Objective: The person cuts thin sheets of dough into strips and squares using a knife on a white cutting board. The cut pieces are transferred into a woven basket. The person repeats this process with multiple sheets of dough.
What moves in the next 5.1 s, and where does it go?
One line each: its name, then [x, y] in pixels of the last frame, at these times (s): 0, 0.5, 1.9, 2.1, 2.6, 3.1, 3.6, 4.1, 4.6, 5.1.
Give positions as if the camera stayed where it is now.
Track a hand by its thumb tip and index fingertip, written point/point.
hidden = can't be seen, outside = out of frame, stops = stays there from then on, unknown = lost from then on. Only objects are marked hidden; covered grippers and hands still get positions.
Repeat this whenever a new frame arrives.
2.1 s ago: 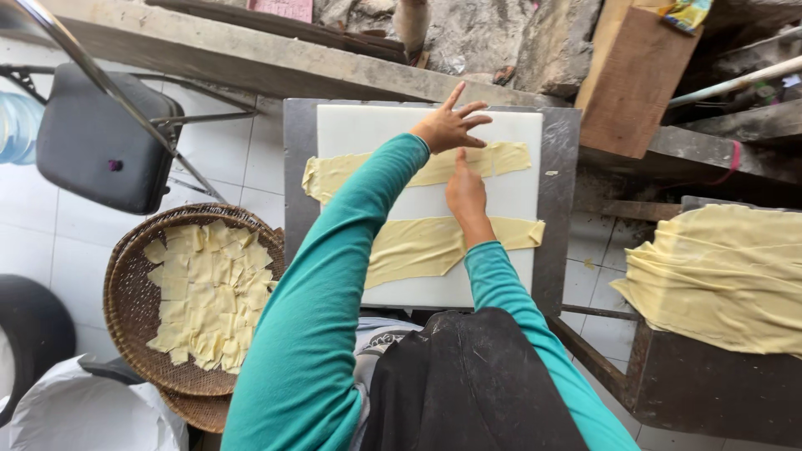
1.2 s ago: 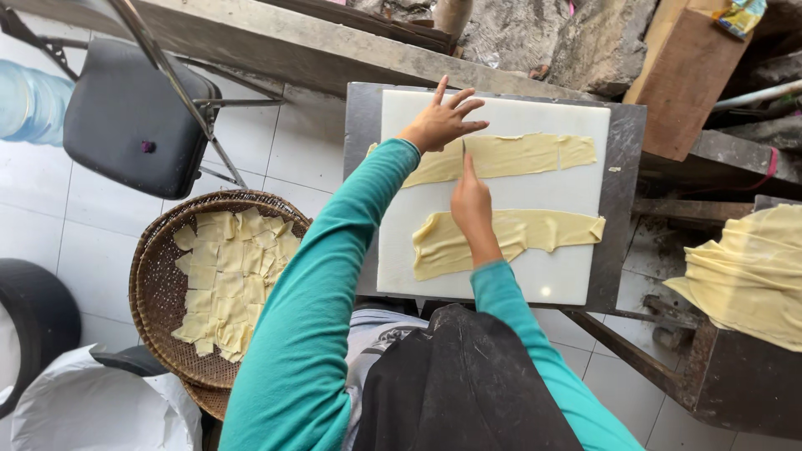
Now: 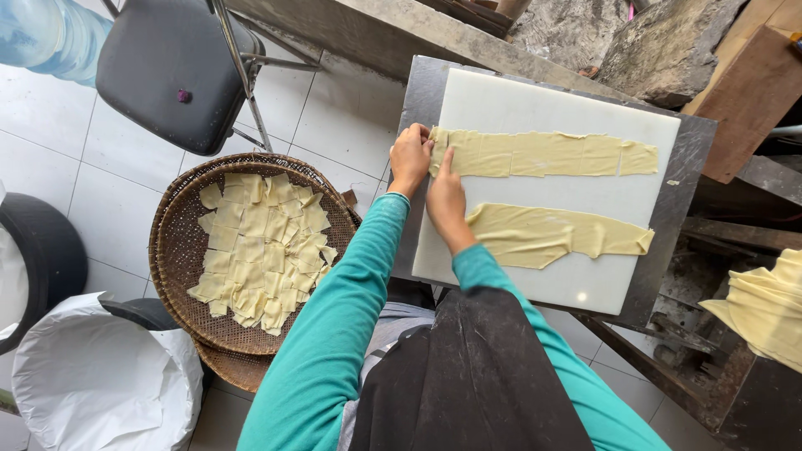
small knife with teal handle: [449, 148] [595, 216] [503, 227] [572, 264] [605, 232] [617, 227] [588, 236] [561, 245] [534, 254] [510, 281]
left hand: [431, 140]/[425, 132] [505, 135]/[501, 125] [427, 218]/[421, 179] [434, 222]/[410, 203] [566, 224]/[606, 213] [585, 216]/[629, 232] [560, 218]/[617, 230] [546, 215]/[604, 229] [536, 214]/[612, 214] [499, 211]/[564, 218]
right hand: [438, 183]/[452, 148] [573, 225]/[591, 216] [530, 243]/[506, 224] [595, 287]/[577, 263] [595, 249]/[615, 228] [605, 242]/[625, 221] [577, 247]/[598, 226] [556, 242]/[579, 221] [520, 276]/[540, 256] [497, 307]/[516, 282]

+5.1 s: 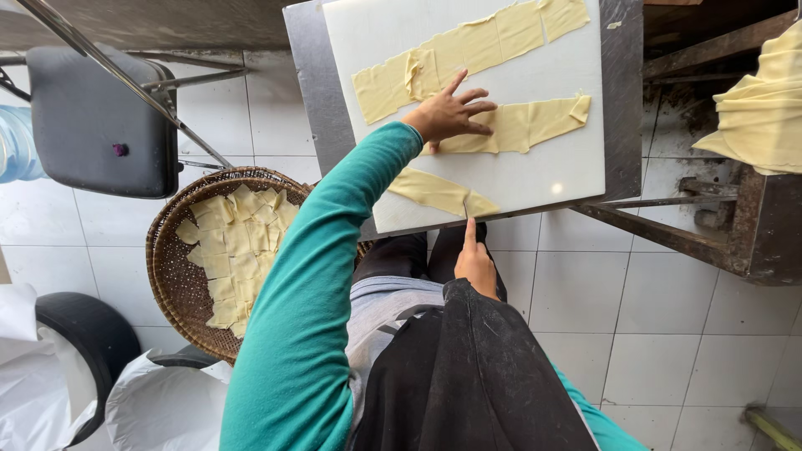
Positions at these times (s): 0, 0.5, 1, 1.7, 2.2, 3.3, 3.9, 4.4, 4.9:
small knife with teal handle: [467, 214] [491, 200] [492, 200] [469, 188] [419, 181] [424, 184] [620, 150] [598, 162] [342, 183]
white cutting board: [469, 100] [469, 100] [469, 100] [469, 100] [469, 100] [469, 100] [490, 93] [432, 160] [269, 324]
long dough strip: [471, 50] [471, 50] [471, 50] [471, 50] [471, 50] [471, 50] [471, 50] [408, 118] [234, 310]
long tapered dough strip: [489, 129] [489, 129] [489, 129] [489, 129] [489, 129] [489, 129] [489, 129] [442, 170] [276, 317]
short dough strip: [439, 193] [441, 200] [440, 201] [435, 184] [423, 179] [423, 179] [423, 179] [389, 223] [284, 380]
left hand: [429, 150]/[493, 130] [442, 195]/[450, 175] [437, 191]/[434, 182] [413, 191]/[404, 179] [401, 196]/[439, 166] [398, 140]/[443, 117] [391, 207]/[370, 201] [342, 246]/[348, 253] [293, 415]/[302, 402]
right hand: [465, 245]/[473, 213] [482, 212]/[498, 205] [485, 213]/[499, 210] [463, 197]/[477, 179] [423, 207]/[423, 175] [425, 209]/[428, 180] [608, 160]/[619, 166] [578, 182]/[580, 180] [346, 207]/[355, 206]

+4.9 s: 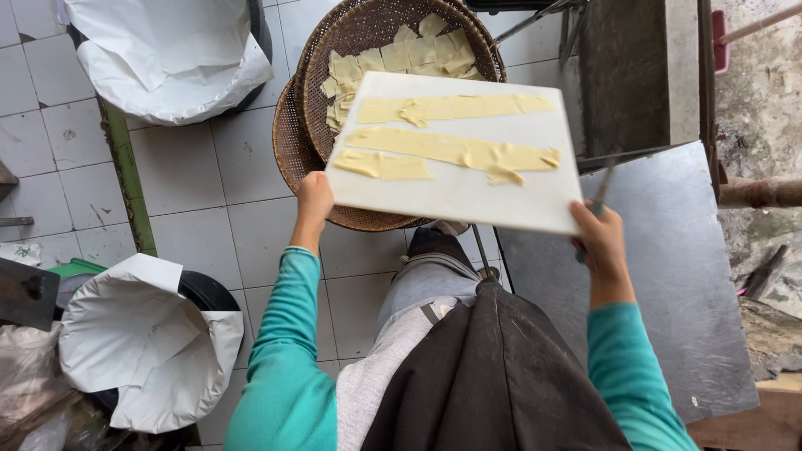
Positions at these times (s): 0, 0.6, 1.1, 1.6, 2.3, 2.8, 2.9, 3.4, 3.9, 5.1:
small knife with teal handle: [600, 198] [601, 232] outside outside outside outside outside outside outside outside
white cutting board: [456, 148] [447, 188] [595, 300] [646, 294] [654, 305] stops
left hand: [320, 173]/[330, 178] [308, 216]/[321, 224] [498, 221]/[497, 220] [550, 239]/[547, 228] [579, 263]/[581, 253] outside outside outside outside outside
right hand: [575, 204]/[571, 210] [577, 240]/[569, 242] [609, 432]/[606, 430] outside outside outside outside outside outside outside

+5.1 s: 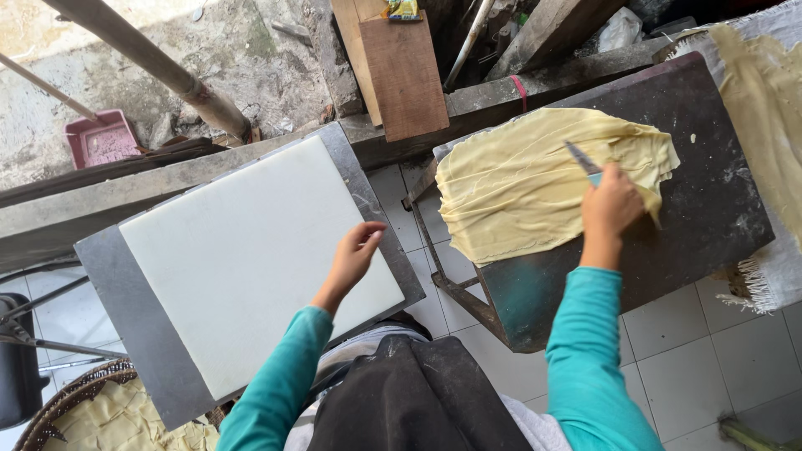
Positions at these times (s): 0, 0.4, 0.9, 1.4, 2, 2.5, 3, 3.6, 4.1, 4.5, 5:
small knife with teal handle: [589, 168] [516, 219] [506, 257] [407, 285] [296, 283] [296, 288] [408, 267] [321, 237] [318, 236] [315, 242] [309, 240]
wrinkled dough sheet: [551, 185] [545, 198] [480, 227] [226, 351] [139, 384] [105, 406] stops
thin dough sheet piece: hidden hidden hidden hidden hidden hidden hidden [334, 281] [308, 270] stops
left hand: [379, 234]/[384, 227] [503, 200]/[516, 221] [457, 227]/[466, 211] [338, 214]/[349, 186] [186, 323]/[167, 308] [258, 284]/[260, 257] [279, 259]/[282, 252] [295, 272]/[307, 256] [250, 274]/[255, 272] [250, 276]/[254, 273] [261, 285]/[260, 277]
right hand: [595, 185]/[603, 176] [524, 228]/[528, 214] [468, 256]/[502, 222] [360, 281]/[380, 272] [285, 293]/[293, 283] [300, 304]/[306, 303] [386, 279]/[401, 266] [327, 264]/[318, 245] [320, 257]/[312, 233] [321, 255]/[321, 248] [312, 252]/[307, 240]

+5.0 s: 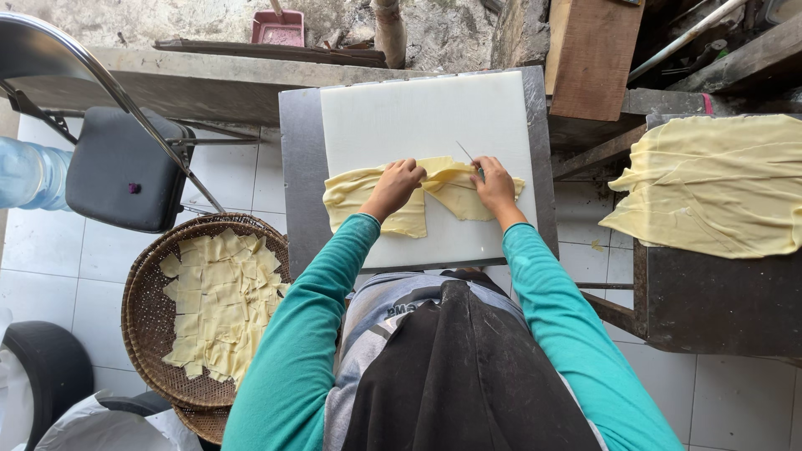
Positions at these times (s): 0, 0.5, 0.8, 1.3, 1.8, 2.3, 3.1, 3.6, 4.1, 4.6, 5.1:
small knife with teal handle: [472, 163] [462, 163] [464, 177] [460, 181] [449, 183] [453, 199] [485, 175] [474, 185] [484, 176] [510, 192] [605, 161]
thin dough sheet piece: [464, 188] [463, 186] [462, 187] [461, 189] [468, 187] [478, 189] [460, 201] [456, 200] [456, 182] [487, 174] [572, 134]
left hand: [422, 185]/[423, 176] [418, 188]/[425, 187] [412, 186]/[423, 183] [414, 187]/[425, 179] [429, 175]/[434, 177] [446, 199]/[447, 195] [456, 183]/[460, 173] [466, 170]/[460, 164] [454, 151]/[448, 144] [489, 128]/[482, 120] [509, 91]/[504, 87]
right hand: [470, 175]/[472, 162] [467, 174]/[464, 168] [469, 184]/[466, 181] [460, 188]/[457, 179] [448, 185]/[447, 181] [461, 203]/[458, 197] [470, 186]/[473, 182] [456, 198]/[457, 178] [469, 186]/[467, 181] [491, 205]/[487, 190] [587, 171]/[588, 176]

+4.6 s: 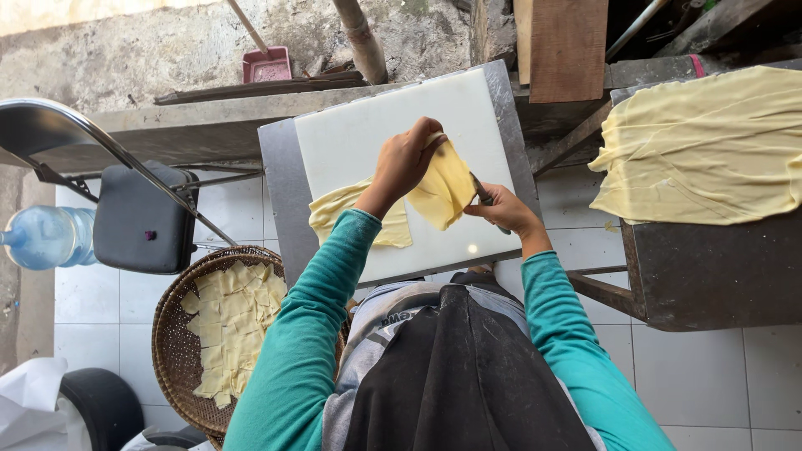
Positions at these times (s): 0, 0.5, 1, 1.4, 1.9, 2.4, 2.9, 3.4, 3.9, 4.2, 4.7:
small knife with teal handle: [484, 194] [567, 152] [775, 221] outside [452, 161] [416, 142] [465, 138] [461, 207] [465, 206] stops
wrinkled dough sheet: [356, 217] [356, 217] [356, 217] [356, 217] [356, 217] [380, 202] [427, 189] [437, 185] stops
thin dough sheet piece: [441, 184] [508, 137] [688, 180] [750, 202] [663, 183] stops
left hand: [443, 138]/[436, 131] [456, 100]/[452, 97] [582, 128]/[589, 116] [643, 173]/[647, 145] [420, 248]/[410, 215] [417, 221]/[411, 219] [391, 194]/[376, 192] [416, 186]/[405, 181] [403, 160]/[400, 160] [414, 172]/[404, 150] [430, 224]/[423, 206]
right hand: [467, 210]/[462, 195] [551, 164]/[553, 170] [742, 232]/[737, 231] outside [440, 176]/[453, 161] [413, 155]/[417, 151] [455, 159]/[470, 135] [451, 220]/[460, 210] [458, 220]/[464, 208] stops

